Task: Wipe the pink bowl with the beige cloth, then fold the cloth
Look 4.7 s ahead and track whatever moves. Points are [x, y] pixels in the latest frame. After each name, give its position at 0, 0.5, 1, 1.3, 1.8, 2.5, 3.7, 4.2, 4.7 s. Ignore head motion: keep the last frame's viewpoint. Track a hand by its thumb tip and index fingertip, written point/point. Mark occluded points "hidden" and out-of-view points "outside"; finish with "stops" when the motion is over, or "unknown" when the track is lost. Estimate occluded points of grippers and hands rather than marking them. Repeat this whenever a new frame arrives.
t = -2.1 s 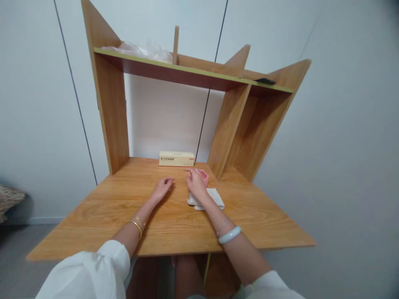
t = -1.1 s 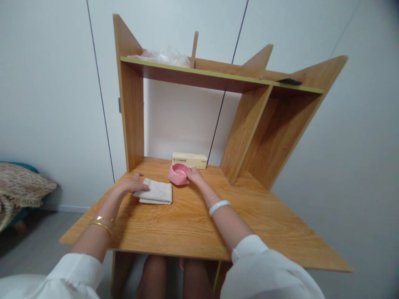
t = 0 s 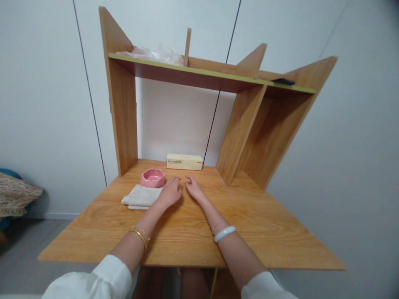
pink bowl: [153, 179] [153, 179] [153, 179] [153, 179] [153, 179] [153, 179] [156, 177] [164, 180] [172, 182]
beige cloth: [143, 198] [143, 198] [143, 198] [143, 198] [143, 198] [143, 198] [157, 198] [191, 193] [192, 185]
left hand: [178, 190]/[182, 181] [181, 196]/[189, 187] [182, 196]/[188, 188] [182, 197]/[188, 188] [183, 197]/[188, 188] [183, 197]/[188, 188] [150, 173]/[153, 167] unknown
right hand: [186, 184]/[183, 177] [186, 193]/[185, 177] [186, 196]/[183, 179] [186, 196]/[183, 179] [186, 196]/[183, 179] [186, 196]/[183, 179] [167, 195]/[169, 184] [191, 194]/[194, 189] [193, 172]/[192, 174]

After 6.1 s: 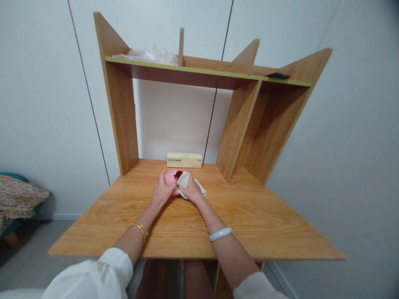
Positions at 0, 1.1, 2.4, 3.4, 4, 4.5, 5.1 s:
left hand: [176, 180]/[168, 170] [176, 184]/[169, 171] [180, 183]/[170, 172] [180, 185]/[172, 174] [183, 189]/[170, 172] [180, 191]/[171, 170] [178, 185]/[169, 171]

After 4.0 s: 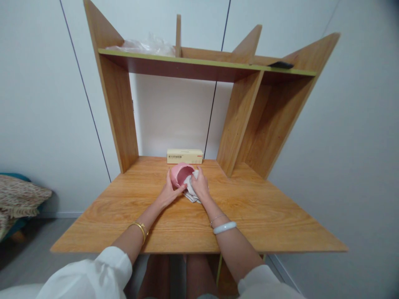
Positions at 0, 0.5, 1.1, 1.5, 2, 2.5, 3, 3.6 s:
left hand: [184, 185]/[170, 168] [181, 187]/[171, 167] [178, 182]/[169, 168] [180, 182]/[169, 169] [176, 182]/[171, 169] [180, 184]/[169, 167] stops

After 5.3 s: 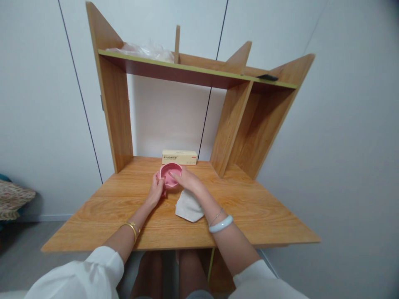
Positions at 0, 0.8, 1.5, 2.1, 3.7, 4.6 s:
pink bowl: [171, 176] [204, 178] stops
beige cloth: [189, 207] [189, 207] [198, 198] [216, 203] [214, 208] [209, 215]
left hand: [165, 176]/[163, 174] [172, 179]/[174, 183] [176, 186]/[178, 189] [202, 204]/[195, 188] [179, 179]/[182, 180] [179, 196]/[184, 195]

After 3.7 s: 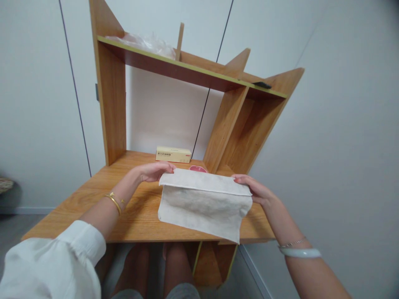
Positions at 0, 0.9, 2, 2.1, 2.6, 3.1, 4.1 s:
beige cloth: [204, 202] [199, 210] [199, 217] [199, 217] [201, 211] [180, 209] [180, 209]
left hand: [172, 173]/[175, 175] [171, 190]/[176, 191] [171, 203]/[172, 195] [172, 203]/[175, 196] [189, 214]/[199, 214] [159, 182]/[159, 185] [164, 172]/[162, 183]
right hand: [232, 181]/[229, 184] [223, 202]/[219, 202] [226, 216]/[227, 212] [227, 218]/[229, 213] [206, 189]/[206, 180] [184, 188]/[185, 186] [198, 175]/[196, 181]

